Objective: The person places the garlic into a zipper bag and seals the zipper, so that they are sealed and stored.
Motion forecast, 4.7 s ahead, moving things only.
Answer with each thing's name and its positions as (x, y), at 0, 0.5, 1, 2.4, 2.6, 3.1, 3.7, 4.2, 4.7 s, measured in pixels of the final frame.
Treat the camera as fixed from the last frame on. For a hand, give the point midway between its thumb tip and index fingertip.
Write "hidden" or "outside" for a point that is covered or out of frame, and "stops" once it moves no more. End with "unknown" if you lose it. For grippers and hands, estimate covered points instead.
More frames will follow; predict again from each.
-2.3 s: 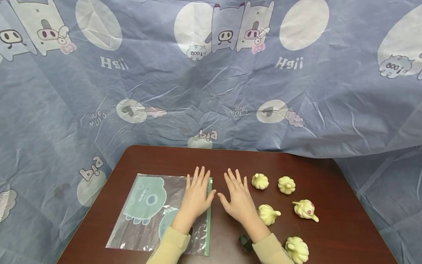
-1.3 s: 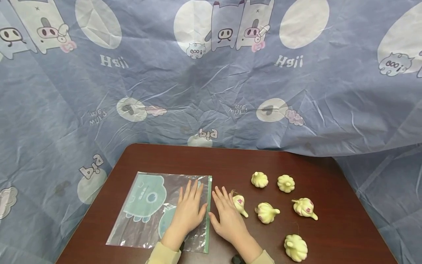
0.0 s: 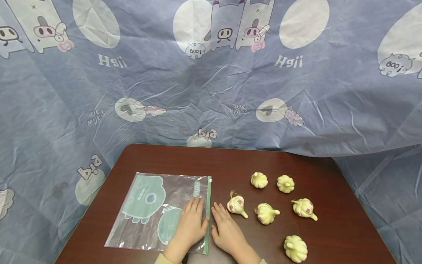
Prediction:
left hand: (210, 209) (212, 214) (212, 217) (198, 206) (197, 208) (185, 201) (187, 204) (195, 209) (187, 205)
right hand: (217, 217) (218, 219) (216, 220) (210, 220) (209, 219) (211, 217) (210, 211) stops

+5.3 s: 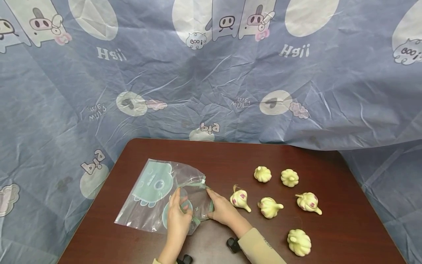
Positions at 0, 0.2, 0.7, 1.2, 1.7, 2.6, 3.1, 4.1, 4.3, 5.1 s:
left hand: (189, 200) (192, 197) (193, 200) (190, 203) (196, 202) (197, 202) (199, 198) (200, 193) stops
right hand: (211, 202) (207, 201) (205, 202) (206, 203) (205, 195) (211, 192) (254, 186) (247, 198) stops

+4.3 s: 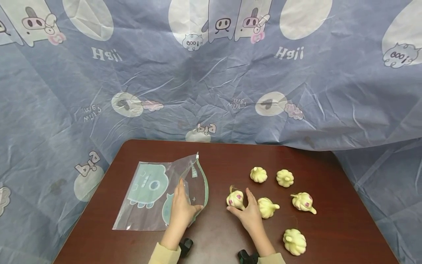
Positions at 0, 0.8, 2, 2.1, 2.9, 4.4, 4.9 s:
garlic bulb with purple marks: (235, 199) (236, 198) (199, 182) (198, 183) (197, 189) (188, 185) (188, 185)
right hand: (242, 198) (241, 198) (203, 181) (202, 183) (203, 190) (311, 221) (311, 239)

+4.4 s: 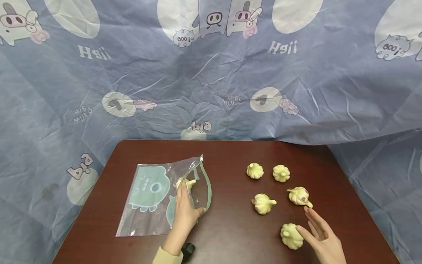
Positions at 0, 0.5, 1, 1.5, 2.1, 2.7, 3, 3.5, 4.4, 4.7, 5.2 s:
large pale garlic bulb: (292, 236) (292, 236) (292, 236) (293, 236) (295, 233) (263, 202) (243, 192) (219, 183) (202, 192) (201, 193) (190, 186)
right hand: (307, 216) (308, 233) (298, 234) (296, 235) (298, 231) (265, 201) (246, 192) (223, 183) (206, 191) (207, 192) (198, 197)

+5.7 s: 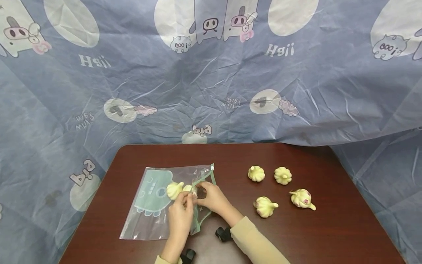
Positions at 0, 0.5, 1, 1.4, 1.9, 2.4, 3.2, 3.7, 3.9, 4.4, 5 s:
pale garlic bulb with stem: (264, 207) (264, 207) (264, 207) (264, 207) (265, 206) (264, 206) (215, 188) (209, 189) (207, 191) (202, 195) (199, 198)
right hand: (199, 195) (247, 199) (293, 213) (281, 212) (267, 204) (266, 203) (216, 187) (210, 189) (208, 190) (202, 196) (195, 200)

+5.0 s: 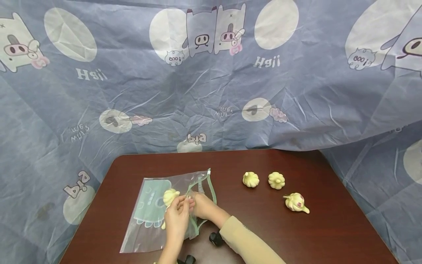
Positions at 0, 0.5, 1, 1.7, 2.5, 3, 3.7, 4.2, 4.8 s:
purple-marked garlic bulb with long stem: (295, 202) (295, 202) (295, 202) (295, 202) (295, 202) (295, 202) (292, 202) (264, 198) (218, 193)
right hand: (191, 208) (199, 197) (221, 194) (272, 210) (307, 210) (300, 200) (296, 201) (267, 197) (221, 193)

